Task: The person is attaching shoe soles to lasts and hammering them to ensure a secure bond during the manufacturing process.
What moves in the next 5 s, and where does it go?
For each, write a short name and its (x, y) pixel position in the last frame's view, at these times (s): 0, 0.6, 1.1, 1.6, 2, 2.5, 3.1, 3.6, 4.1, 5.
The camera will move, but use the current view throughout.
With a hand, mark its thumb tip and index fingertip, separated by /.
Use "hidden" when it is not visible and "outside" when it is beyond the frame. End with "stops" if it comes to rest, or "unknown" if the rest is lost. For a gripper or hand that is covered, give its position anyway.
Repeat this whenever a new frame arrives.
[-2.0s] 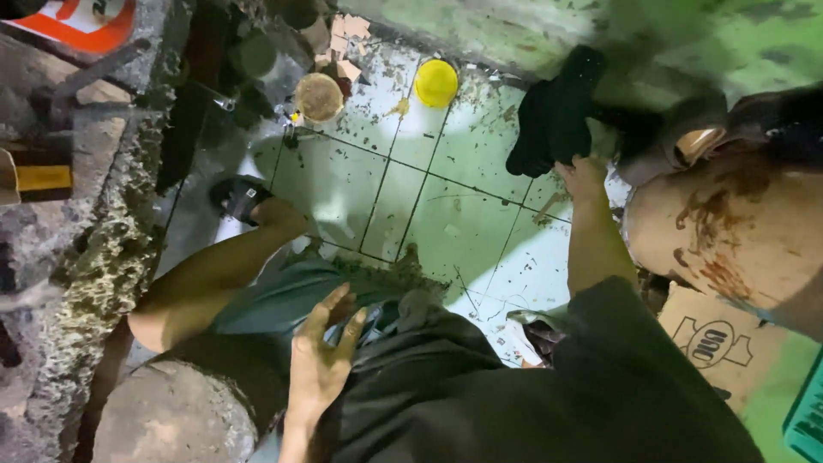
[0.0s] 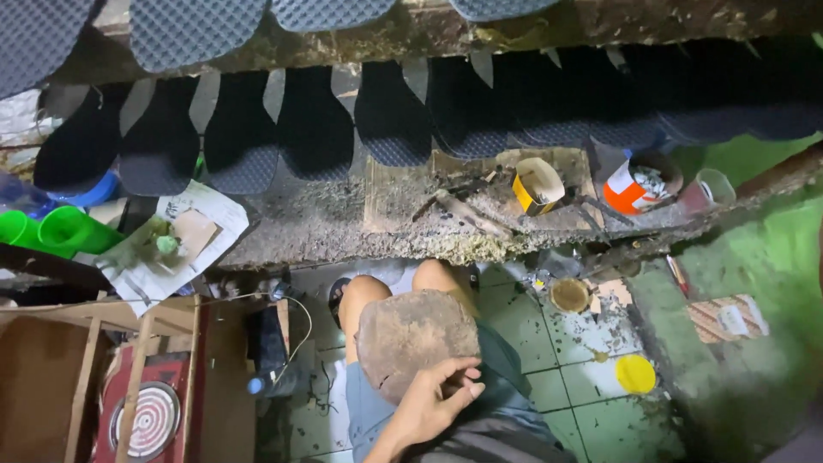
black shoe sole: hidden hidden (449, 336) (387, 369) (387, 371) (379, 368) (375, 367) (377, 373) (379, 369) (374, 375)
small metal nail: hidden hidden hidden hidden hidden hidden (434, 388) (448, 340) (442, 343) (426, 344)
left hand: (479, 386)/(483, 363) (495, 366)/(500, 345) (391, 276)/(442, 258) (434, 372)/(431, 323) (432, 370)/(425, 324) (434, 370)/(416, 320) (434, 397)/(436, 388) (435, 374)/(409, 326) (420, 369)/(401, 319) (410, 374)/(397, 332)

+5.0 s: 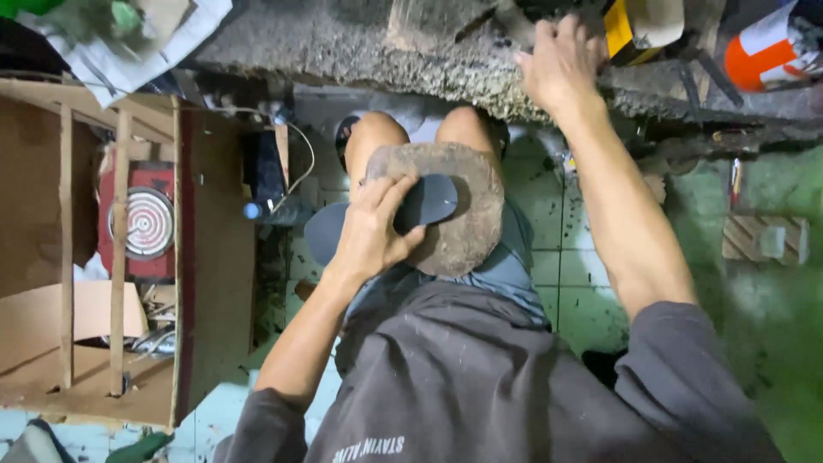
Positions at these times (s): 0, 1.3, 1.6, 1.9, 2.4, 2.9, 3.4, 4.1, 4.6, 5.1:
black shoe sole: (379, 219) (380, 211) (380, 210) (386, 215) (383, 218) (356, 225) (362, 230) (383, 199) stops
wooden-handled hammer: (527, 36) (484, 234) (528, 273) (517, 93) (530, 27) stops
left hand: (420, 225)/(413, 175) (417, 217)/(414, 170) (418, 217)/(413, 170) (439, 213)/(427, 164) (451, 205)/(436, 162) (359, 196)/(382, 166) (346, 194)/(385, 162) (430, 218)/(439, 157) (435, 226)/(439, 167) (431, 225)/(439, 168)
right hand: (518, 53)/(542, 24) (502, 282)/(510, 290) (502, 281)/(509, 273) (511, 108)/(527, 125) (627, 3)/outside (638, 23)/(643, 19) (555, 100)/(555, 76) (507, 201)/(495, 193) (457, 176)/(455, 171) (458, 177)/(456, 174)

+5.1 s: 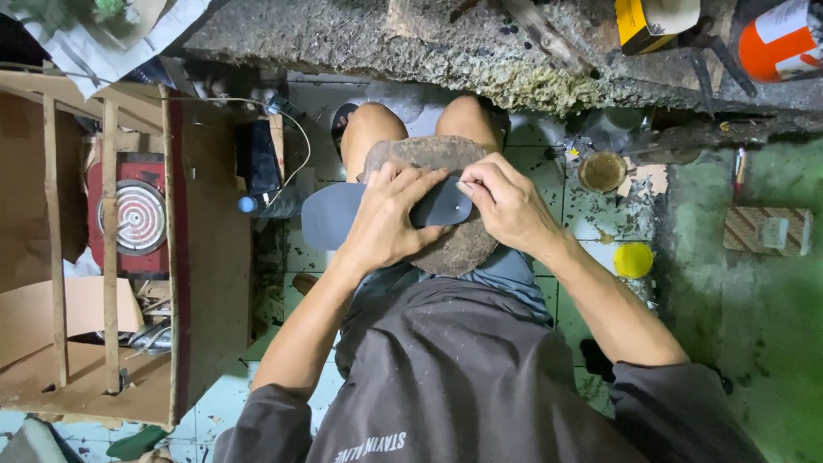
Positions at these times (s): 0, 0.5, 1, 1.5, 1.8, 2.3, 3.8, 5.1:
black shoe sole: (385, 210) (389, 209) (384, 210) (387, 211) (382, 211) (394, 211) (405, 202) (393, 200)
wooden-handled hammer: (540, 28) (540, 28) (514, 162) (675, 253) (573, 260) (518, 4) stops
left hand: (436, 231)/(444, 174) (438, 228)/(437, 174) (432, 228)/(430, 175) (436, 229)/(433, 173) (432, 229)/(428, 175) (475, 219)/(441, 164) (458, 209)/(446, 154) (442, 205)/(430, 138)
right hand: (464, 183)/(462, 180) (474, 165)/(475, 150) (520, 184)/(532, 194) (568, 258)/(557, 275) (531, 257)/(544, 252) (506, 28)/(536, 27) outside (452, 195)/(455, 188)

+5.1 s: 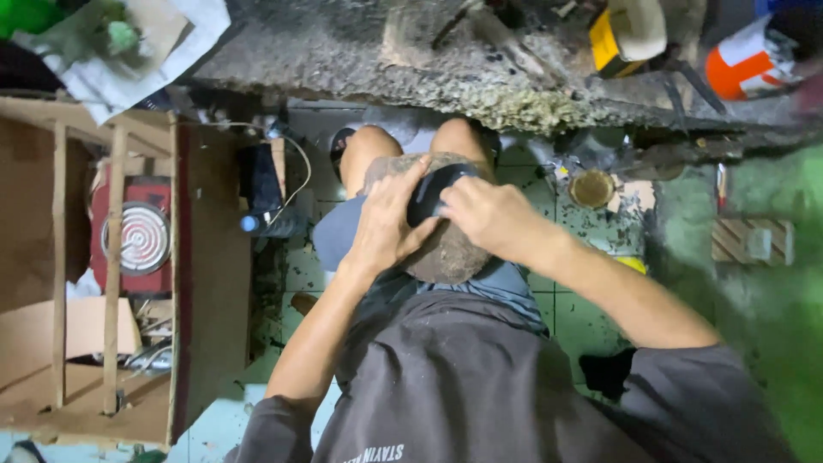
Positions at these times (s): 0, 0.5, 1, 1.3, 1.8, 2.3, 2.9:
black shoe sole: (392, 215) (386, 216) (377, 220) (372, 222) (376, 222) (384, 221) (383, 223)
wooden-handled hammer: (507, 40) (508, 38) (525, 304) (557, 292) (467, 225) (526, 22) (533, 46)
left hand: (438, 220)/(425, 157) (429, 222)/(402, 155) (424, 216)/(389, 152) (421, 216)/(386, 152) (429, 215)/(394, 149) (429, 217)/(402, 161) (431, 221)/(414, 172)
right hand: (447, 210)/(450, 203) (507, 36)/(516, 55) (474, 253)/(481, 249) (500, 280)/(495, 285) (466, 241)/(475, 247) (518, 32)/(544, 43) (621, 54)/(627, 22)

